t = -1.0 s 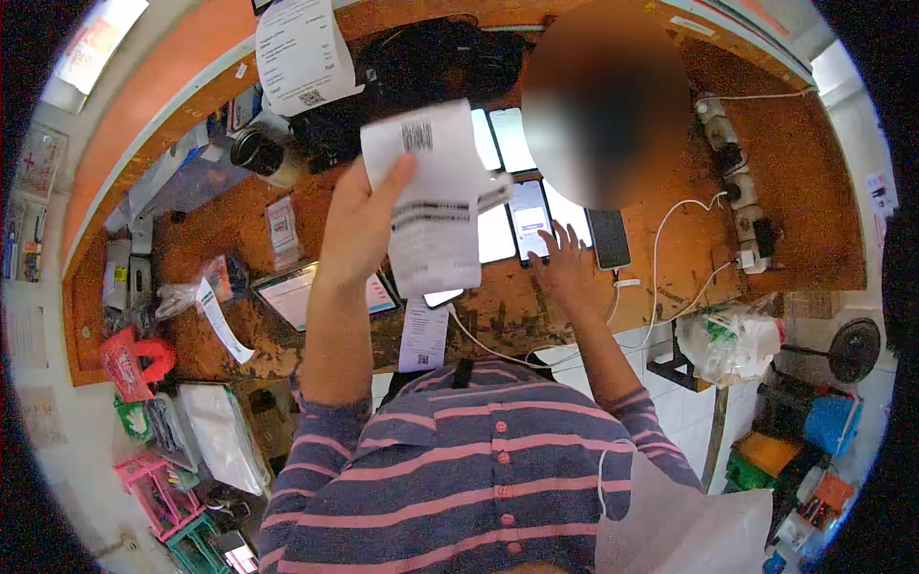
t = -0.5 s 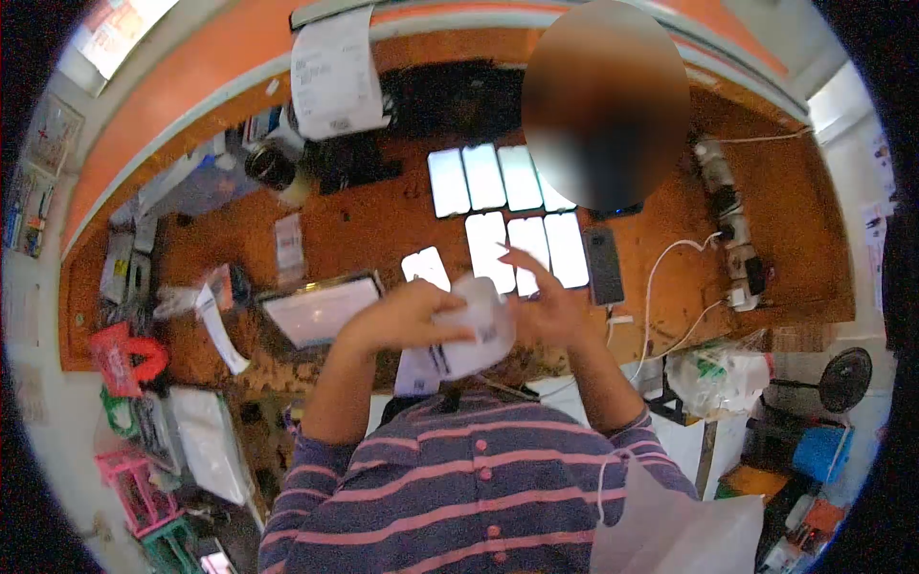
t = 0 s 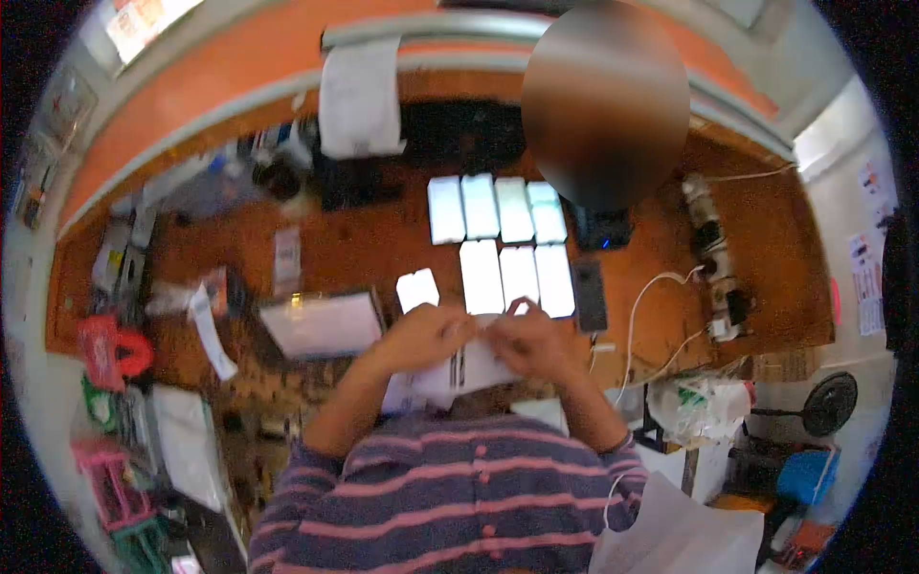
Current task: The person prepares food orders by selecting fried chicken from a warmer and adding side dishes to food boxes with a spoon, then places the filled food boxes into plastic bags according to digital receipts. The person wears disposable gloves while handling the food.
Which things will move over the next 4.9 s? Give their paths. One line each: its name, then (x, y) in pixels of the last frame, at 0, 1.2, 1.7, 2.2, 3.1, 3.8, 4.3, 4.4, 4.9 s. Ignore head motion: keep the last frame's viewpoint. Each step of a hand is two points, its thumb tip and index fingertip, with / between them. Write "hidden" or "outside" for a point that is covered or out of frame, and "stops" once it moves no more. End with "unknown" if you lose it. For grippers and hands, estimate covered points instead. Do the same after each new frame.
long white receipt with black bands: (467, 370) (392, 395) (399, 400) (360, 438) (320, 395) (317, 397) (372, 410) (386, 399) (343, 394)
short white receipt with QR code: (402, 390) (402, 390) (402, 390) (402, 390) (406, 378) (418, 375) (372, 410) (391, 405) (460, 443)
left hand: (474, 331)/(471, 330) (354, 399)/(351, 394) (349, 423)/(338, 411) (364, 410)/(365, 407) (317, 394)/(316, 390) (313, 395)/(317, 390) (371, 407)/(372, 405) (385, 404)/(384, 401) (341, 388)/(340, 386)
right hand: (492, 341)/(488, 338) (458, 367)/(459, 355) (449, 356)/(445, 355) (413, 356)/(410, 345) (423, 387)/(437, 377) (434, 360)/(446, 349) (395, 415)/(399, 382) (409, 416)/(416, 385) (480, 451)/(503, 428)

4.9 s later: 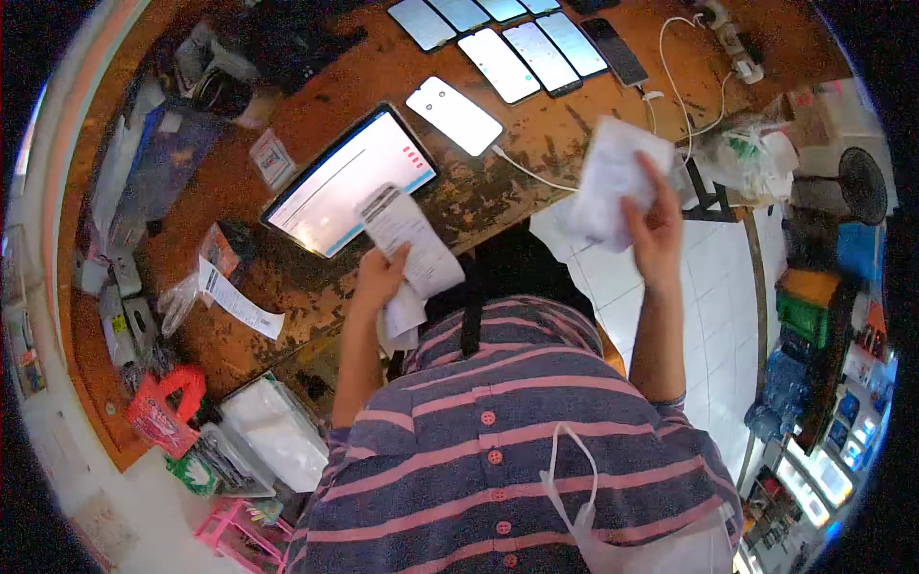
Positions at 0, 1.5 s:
long white receipt with black bands: (412, 255) (521, 228)
left hand: (406, 247)/(404, 250) (535, 228)/(519, 222)
right hand: (625, 206)/(638, 161) (537, 168)/(541, 120)

